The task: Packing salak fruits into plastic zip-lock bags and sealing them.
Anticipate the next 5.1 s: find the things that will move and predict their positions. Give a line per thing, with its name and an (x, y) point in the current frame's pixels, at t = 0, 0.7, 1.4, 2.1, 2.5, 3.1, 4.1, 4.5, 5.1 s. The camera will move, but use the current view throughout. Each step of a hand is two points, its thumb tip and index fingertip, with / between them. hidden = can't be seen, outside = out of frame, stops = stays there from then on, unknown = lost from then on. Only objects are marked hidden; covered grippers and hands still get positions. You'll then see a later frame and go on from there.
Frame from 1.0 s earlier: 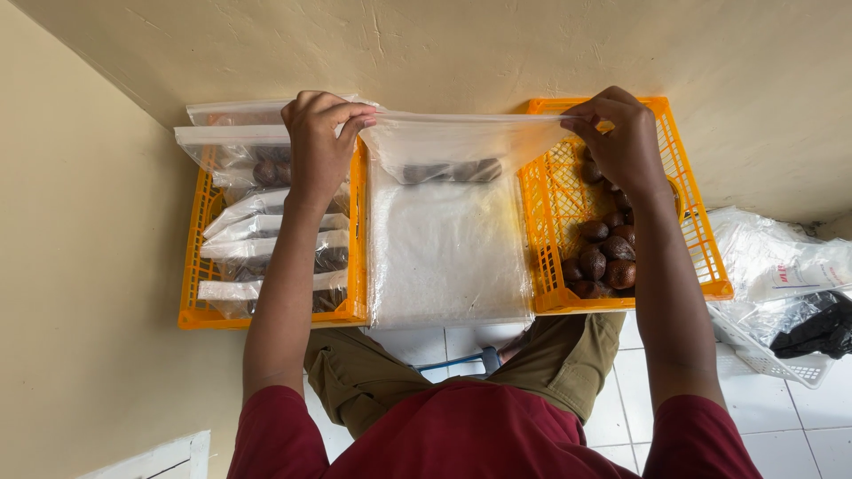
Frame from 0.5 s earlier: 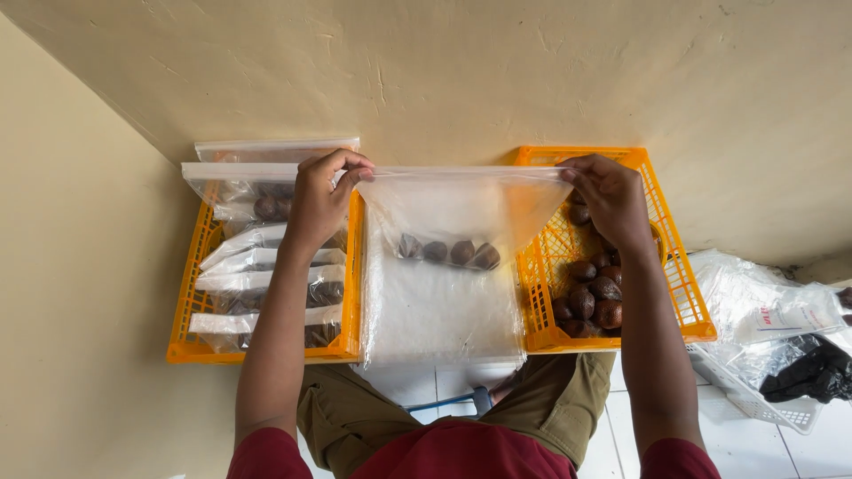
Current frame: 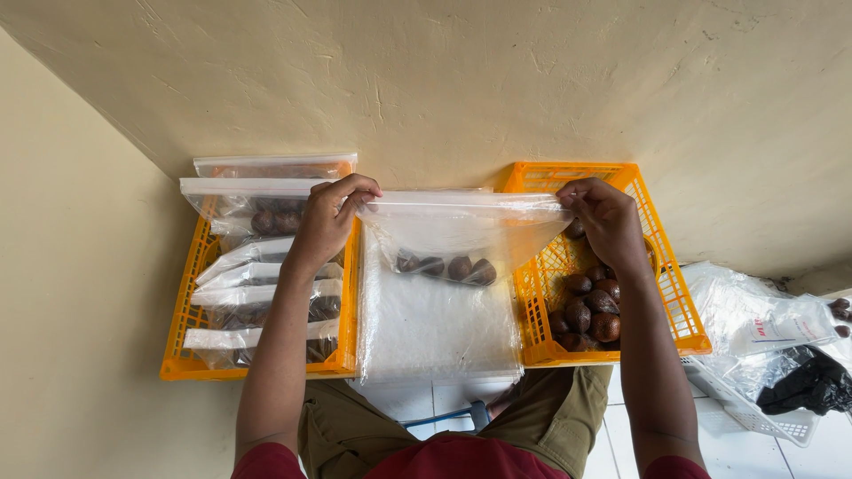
clear zip-lock bag with salak fruits: (455, 239) (453, 249) (454, 249) (456, 247) (453, 251) (449, 252) (447, 258) stops
left hand: (371, 192)/(383, 196) (378, 238)/(383, 216) (374, 219)/(377, 192) (382, 234)/(390, 219) (380, 237)/(384, 223) (377, 220)/(380, 202) (381, 235)/(385, 234) (375, 228)/(392, 228) (391, 242)/(394, 243)
right hand: (567, 197)/(561, 192) (556, 248)/(553, 216) (563, 231)/(559, 211) (543, 239)/(545, 213) (545, 234)/(539, 218) (548, 232)/(540, 217) (537, 241)/(528, 230) (537, 239)/(522, 232) (527, 246)/(516, 240)

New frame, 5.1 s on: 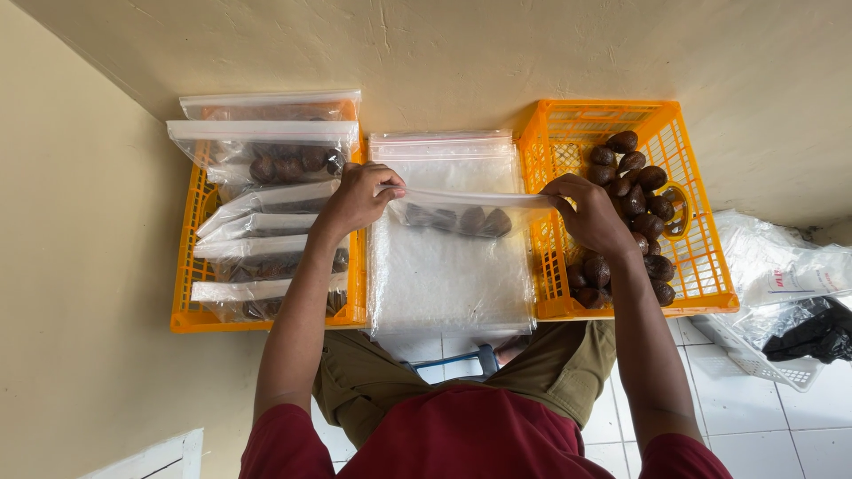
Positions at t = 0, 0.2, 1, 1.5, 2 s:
left hand: (401, 191)/(404, 192) (394, 189)/(405, 190) (408, 211)/(408, 213) (423, 206)/(425, 197) (426, 203)/(419, 212)
right hand: (550, 196)/(538, 189) (560, 198)/(540, 179) (527, 224)/(529, 221) (512, 211)/(496, 208) (522, 220)/(509, 213)

